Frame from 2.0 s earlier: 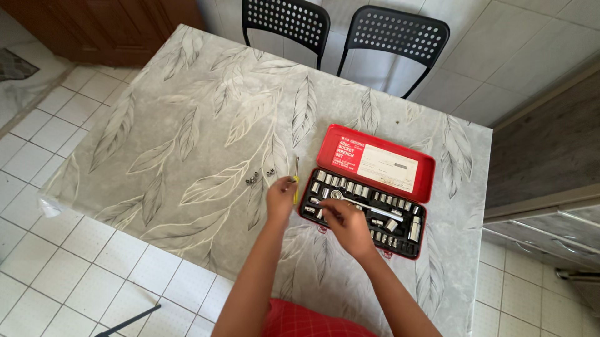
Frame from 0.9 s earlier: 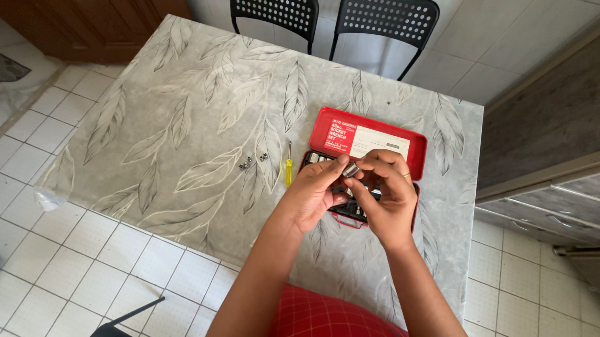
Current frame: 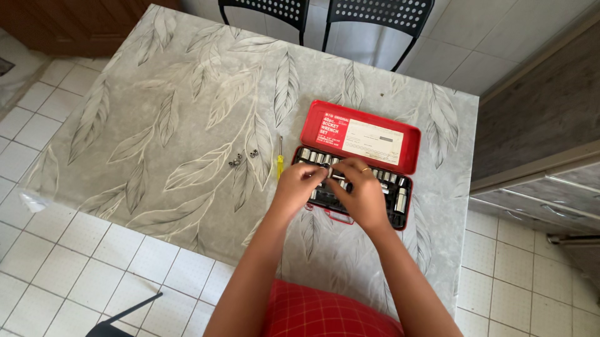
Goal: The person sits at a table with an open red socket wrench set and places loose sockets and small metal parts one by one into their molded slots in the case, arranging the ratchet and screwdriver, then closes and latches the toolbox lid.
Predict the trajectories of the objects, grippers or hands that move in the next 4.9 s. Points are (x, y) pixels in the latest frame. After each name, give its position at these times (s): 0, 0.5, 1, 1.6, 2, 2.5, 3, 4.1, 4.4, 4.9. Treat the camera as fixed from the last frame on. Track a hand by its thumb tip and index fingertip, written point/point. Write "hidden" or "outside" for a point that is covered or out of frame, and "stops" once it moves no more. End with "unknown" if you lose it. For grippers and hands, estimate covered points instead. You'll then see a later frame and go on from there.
chrome socket: (330, 172) (320, 196) stops
small chrome socket: (252, 154) (252, 154) (252, 154) (252, 154) (252, 154) (252, 154) (252, 154) (252, 154) (262, 154) (285, 153)
left hand: (323, 172)/(322, 173) (313, 197)/(317, 194) (311, 207)/(319, 204) (311, 205)/(318, 201) (310, 206)/(317, 203) (309, 206)/(316, 201) (312, 208)/(320, 198) (302, 194)/(308, 181) (263, 167)/(258, 150) (264, 150)/(261, 148)
right hand: (331, 182)/(335, 168) (324, 205)/(325, 193) (323, 205)/(320, 192) (322, 204)/(323, 194) (324, 202)/(323, 192) (326, 201)/(322, 192) (329, 197)/(326, 191) (326, 197)/(326, 185) (313, 194)/(310, 182) (311, 187)/(309, 175)

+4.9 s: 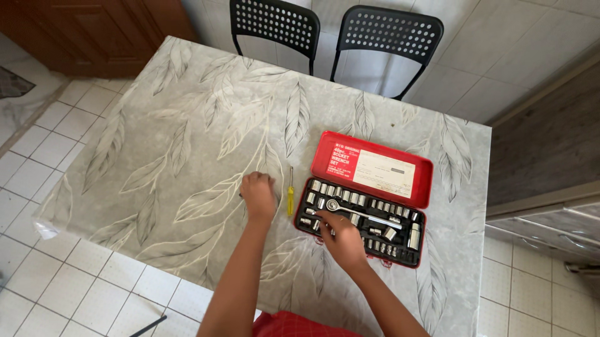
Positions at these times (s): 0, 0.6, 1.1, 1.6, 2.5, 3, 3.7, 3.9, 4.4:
small chrome socket: (296, 196) (345, 207) (342, 223) (339, 222) (383, 241) (402, 254) (400, 254) (400, 254) hidden
left hand: (272, 181)/(268, 180) (329, 192)/(349, 199) (332, 205)/(346, 211) (337, 220)/(337, 219) (355, 248)/(355, 242) (379, 264)/(397, 254) (382, 264)/(400, 258) (383, 266)/(401, 260) (350, 244)/(355, 235)
right hand: (321, 225)/(319, 213) (368, 209)/(351, 192) (342, 231)/(342, 212) (338, 232)/(342, 217) (377, 247)/(380, 235) (403, 261)/(403, 249) (407, 257)/(404, 251) (408, 257)/(405, 252) (366, 241)/(364, 228)

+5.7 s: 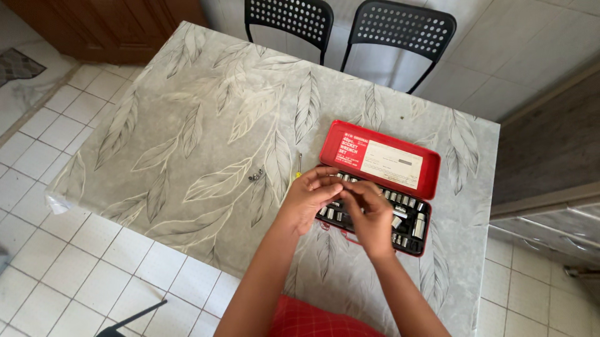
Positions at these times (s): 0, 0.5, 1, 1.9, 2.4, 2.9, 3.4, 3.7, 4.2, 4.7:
small chrome socket: (342, 187) (367, 186) (364, 181) (415, 229) (409, 242) (408, 243) (405, 240) (403, 241) stops
left hand: (337, 188)/(337, 171) (365, 194)/(368, 181) (359, 187)/(365, 185) (396, 247)/(396, 237) (393, 251)/(410, 243) (397, 248)/(411, 243) (403, 247)/(405, 242) (376, 229)/(382, 219) (284, 199)/(285, 189) (251, 186)/(249, 176)
right hand: (344, 193)/(346, 184) (381, 188)/(369, 192) (367, 201)/(371, 190) (412, 234)/(416, 222) (413, 247)/(415, 237) (414, 249)/(417, 239) (413, 247)/(414, 240) (393, 232)/(394, 220) (296, 212)/(293, 203) (261, 178)/(251, 164)

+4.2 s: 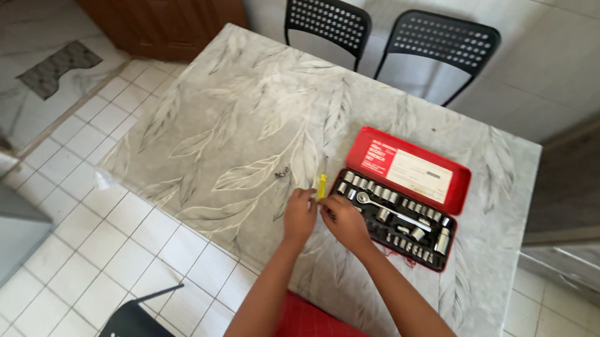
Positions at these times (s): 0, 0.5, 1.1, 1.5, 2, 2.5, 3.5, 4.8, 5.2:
small chrome socket: (287, 170) (286, 170) (296, 163) (346, 161) (401, 173) (440, 177) (449, 250) (446, 254) (434, 259)
left hand: (312, 199)/(314, 190) (281, 183)/(281, 173) (295, 166)/(291, 155) (345, 170)/(345, 149) (395, 188)/(393, 170) (437, 197)/(441, 187) (432, 274)/(434, 264) (420, 279)/(442, 257) (427, 272)/(441, 259)
right hand: (323, 213)/(322, 204) (292, 176)/(284, 162) (302, 156)/(299, 157) (357, 157)/(342, 163) (407, 182)/(405, 171) (455, 191)/(452, 180) (453, 247)/(454, 246) (451, 255)/(453, 250) (449, 241)/(452, 237)

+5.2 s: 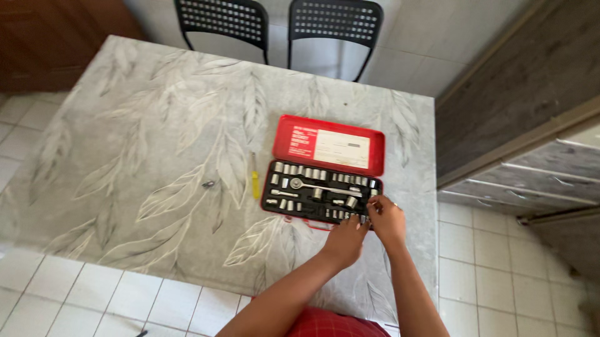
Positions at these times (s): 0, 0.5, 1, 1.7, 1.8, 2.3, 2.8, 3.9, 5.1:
short chrome socket: (211, 183) (211, 183) (211, 183) (215, 193) (216, 194) (237, 193) (265, 167) (309, 168) (332, 160)
short chrome socket: (205, 184) (205, 184) (205, 184) (208, 197) (209, 198) (227, 207) (237, 182) (274, 173) (264, 185)
left hand: (357, 240)/(366, 224) (287, 213)/(288, 201) (212, 211)/(205, 198) (202, 201)/(198, 191) (202, 201)/(197, 194) (213, 206)/(219, 202) (213, 188)/(226, 185) (258, 181)/(276, 167) (251, 193)/(258, 186)
right hand: (369, 206)/(371, 202) (298, 194)/(298, 188) (230, 218)/(227, 213) (207, 197)/(201, 187) (207, 196)/(204, 189) (234, 193)/(229, 187) (264, 170)/(255, 164) (310, 176)/(302, 153) (332, 167)/(333, 155)

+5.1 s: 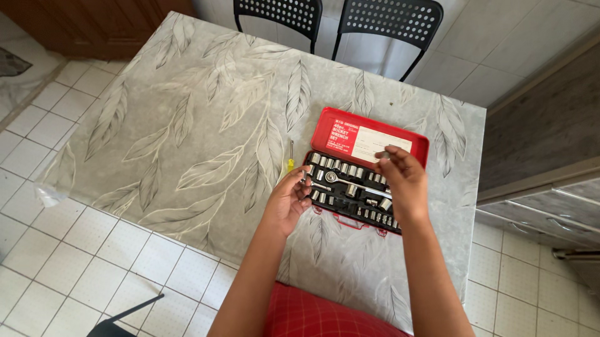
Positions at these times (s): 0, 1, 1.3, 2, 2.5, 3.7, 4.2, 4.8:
short chrome socket: (382, 154) (363, 176) (363, 176) (362, 175) hidden (364, 173) stops
short chrome socket: (307, 171) (322, 175) (323, 173) (329, 174) (345, 178) (338, 194) (358, 196) (353, 207)
left hand: (300, 175)/(306, 170) (316, 177)/(323, 174) (319, 174)/(326, 172) (326, 175)/(332, 172) (345, 181)/(340, 173) (311, 211)/(311, 201) (322, 214)/(323, 203) (339, 226)/(350, 207)
right hand: (384, 161)/(386, 149) (360, 182)/(363, 171) (361, 182)/(362, 172) (362, 177)/(364, 168) (351, 188)/(345, 174) (336, 202)/(339, 192) (358, 203)/(360, 192) (353, 211)/(353, 204)

